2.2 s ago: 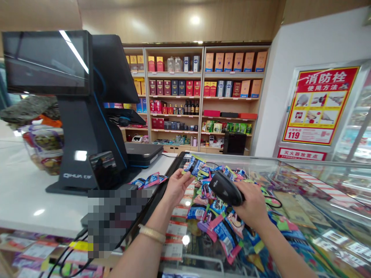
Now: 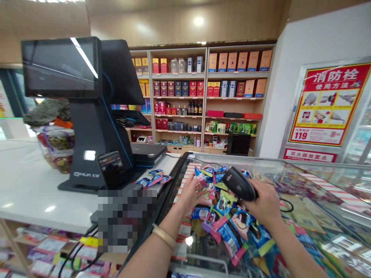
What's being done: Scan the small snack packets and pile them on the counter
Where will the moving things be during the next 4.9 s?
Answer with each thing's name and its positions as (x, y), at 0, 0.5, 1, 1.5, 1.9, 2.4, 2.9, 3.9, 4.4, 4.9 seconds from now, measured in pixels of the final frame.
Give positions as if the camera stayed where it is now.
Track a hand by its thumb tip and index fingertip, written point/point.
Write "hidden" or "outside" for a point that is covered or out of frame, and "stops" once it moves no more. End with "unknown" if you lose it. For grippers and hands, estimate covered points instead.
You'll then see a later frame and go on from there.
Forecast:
black handheld barcode scanner: (239, 184) (230, 195) (224, 196) (225, 197) (229, 195) (231, 192) (234, 187) (230, 192) stops
blue snack packet with pink ends: (201, 178) (195, 176) (198, 179) (197, 179) (162, 172) hidden hidden hidden hidden hidden
blue snack packet with pink ends: (201, 213) (201, 213) (201, 213) (201, 213) (201, 213) (201, 213) (202, 211) (195, 173) (196, 175) (159, 167)
left hand: (203, 181)/(200, 174) (191, 172)/(200, 174) (196, 173)/(200, 177) (195, 172)/(199, 176) (166, 166)/(163, 168) (170, 167)/(169, 166) (199, 223)/(202, 207) (199, 181)/(190, 174) (200, 183)/(192, 175) (165, 166)/(155, 167)
right hand: (245, 193)/(243, 183) (239, 201)/(232, 192) (237, 205)/(228, 195) (236, 204)/(228, 195) (237, 203)/(231, 193) (240, 200)/(233, 190) (241, 196)/(237, 186) (238, 200)/(232, 191) (237, 200)/(232, 192) (241, 199)/(235, 190)

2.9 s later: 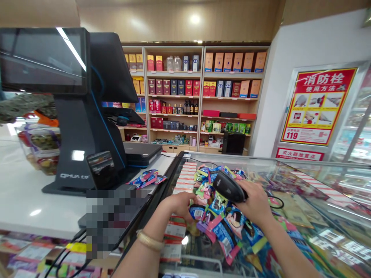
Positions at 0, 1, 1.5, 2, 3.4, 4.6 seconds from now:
black handheld barcode scanner: (229, 187) (225, 192) (224, 192) (227, 191) (237, 181) (221, 193)
blue snack packet with pink ends: (197, 212) (190, 173) (191, 175) (153, 168) hidden hidden
blue snack packet with pink ends: hidden hidden hidden hidden (205, 191) (191, 172)
left hand: (194, 223)/(197, 207) (194, 182)/(185, 174) (196, 183)/(187, 175) (159, 166)/(149, 167) (207, 196)/(206, 183) (187, 174)/(187, 173)
right hand: (235, 196)/(231, 186) (232, 199)/(227, 191) (231, 199)/(227, 192) (235, 198)/(230, 189) (243, 190)/(240, 181) (230, 200)/(224, 192)

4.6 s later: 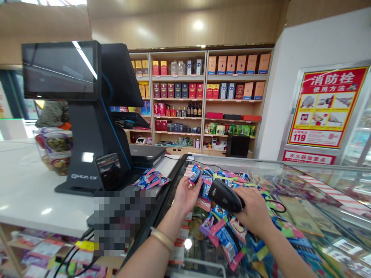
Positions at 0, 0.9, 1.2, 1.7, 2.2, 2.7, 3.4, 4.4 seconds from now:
black handheld barcode scanner: (225, 196) (232, 194) (235, 193) (240, 187) (240, 187) (229, 195) (232, 193) (232, 194)
blue snack packet with pink ends: (195, 175) (151, 173) hidden hidden hidden hidden hidden hidden
blue snack packet with green ends: hidden (193, 196) (193, 196) (195, 195) (194, 179) (197, 181) (190, 173) (136, 178)
left hand: (190, 176)/(191, 175) (150, 172)/(154, 170) (166, 169)/(166, 167) (194, 205)/(194, 193) (196, 186)/(194, 171) (199, 186)/(198, 172) (195, 177)/(187, 168) (143, 173)/(127, 182)
right hand: (234, 204)/(228, 195) (238, 202)/(235, 193) (240, 200)/(238, 189) (245, 196)/(242, 187) (245, 196)/(242, 186) (239, 202)/(231, 193) (240, 202)/(233, 191) (239, 201)/(235, 191)

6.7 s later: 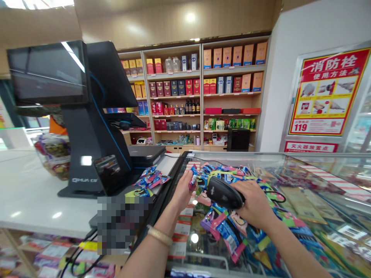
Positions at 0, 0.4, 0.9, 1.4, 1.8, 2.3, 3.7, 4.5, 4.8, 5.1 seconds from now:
black handheld barcode scanner: (224, 193) (227, 192) (230, 192) (231, 190) (237, 183) (236, 183) (228, 191) (239, 182) (239, 180) (238, 179)
blue snack packet with pink ends: (193, 178) (187, 177) (150, 172) hidden hidden hidden hidden hidden hidden hidden
blue snack packet with green ends: hidden hidden hidden hidden (200, 182) (198, 181) (194, 172) hidden hidden hidden
left hand: (195, 171)/(194, 176) (185, 169)/(189, 175) (149, 171)/(154, 165) (161, 166)/(164, 167) (199, 188)/(200, 171) (194, 189)/(197, 176) (191, 172)/(196, 175) (171, 167)/(170, 166) (209, 190)/(205, 180) (211, 203)/(210, 186)
right hand: (235, 200)/(227, 192) (235, 199)/(229, 191) (239, 199)/(230, 191) (239, 197)/(232, 188) (241, 192)/(238, 180) (241, 190)/(238, 180) (236, 197)/(230, 189) (244, 190)/(242, 181) stops

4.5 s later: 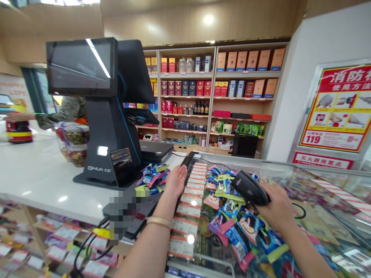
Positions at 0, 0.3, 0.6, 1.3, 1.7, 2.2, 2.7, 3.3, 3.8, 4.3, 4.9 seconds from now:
black handheld barcode scanner: (250, 188) (249, 186) (249, 185) (248, 188) (242, 192) (234, 196) (234, 196) (237, 198) (238, 196) (238, 196) (239, 192)
blue snack packet with pink ends: (212, 201) (212, 201) (216, 199) (201, 174) (201, 173) (205, 174) (206, 176) (177, 163) (163, 165) hidden hidden
left hand: (180, 166)/(179, 164) (217, 193)/(213, 182) (218, 205)/(218, 189) (196, 172)/(198, 177) (197, 173)/(199, 173) (201, 176)/(200, 172) (202, 178)/(201, 177) (179, 168)/(177, 164) (168, 167)/(168, 161) (181, 170)/(183, 166) (216, 208)/(217, 196)
right hand: (254, 197)/(252, 187) (256, 196)/(252, 186) (256, 195)/(252, 185) (253, 196)/(251, 186) (250, 199)/(244, 189) (244, 204)/(237, 194) (243, 203)/(237, 195) (246, 205)/(240, 195) (247, 205)/(240, 195) (246, 203)/(240, 193) (248, 201)/(241, 191)

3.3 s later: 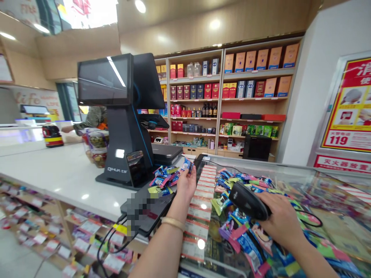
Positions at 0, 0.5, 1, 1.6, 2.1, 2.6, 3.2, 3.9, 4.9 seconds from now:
black handheld barcode scanner: (249, 202) (250, 200) (250, 200) (250, 196) (257, 191) (246, 199) (245, 199) (252, 201) (258, 193)
blue snack packet with pink ends: (187, 165) (173, 166) hidden hidden hidden hidden hidden hidden hidden
blue snack packet with green ends: (220, 202) (220, 202) (220, 202) (226, 201) (214, 180) (217, 181) (219, 181) (174, 167) hidden
left hand: (188, 169)/(186, 166) (178, 168)/(178, 163) (191, 172)/(192, 168) (227, 211)/(228, 199) (213, 178)/(216, 181) (214, 177)/(219, 181) (217, 176)/(220, 181) (183, 168)/(181, 162) (229, 198)/(224, 185)
right hand: (259, 210)/(251, 199) (260, 209)/(252, 199) (259, 208)/(252, 197) (261, 206)/(253, 195) (266, 201)/(260, 189) (257, 208)/(249, 197) (257, 209)/(249, 199) (261, 209)/(253, 197) (264, 203)/(259, 189)

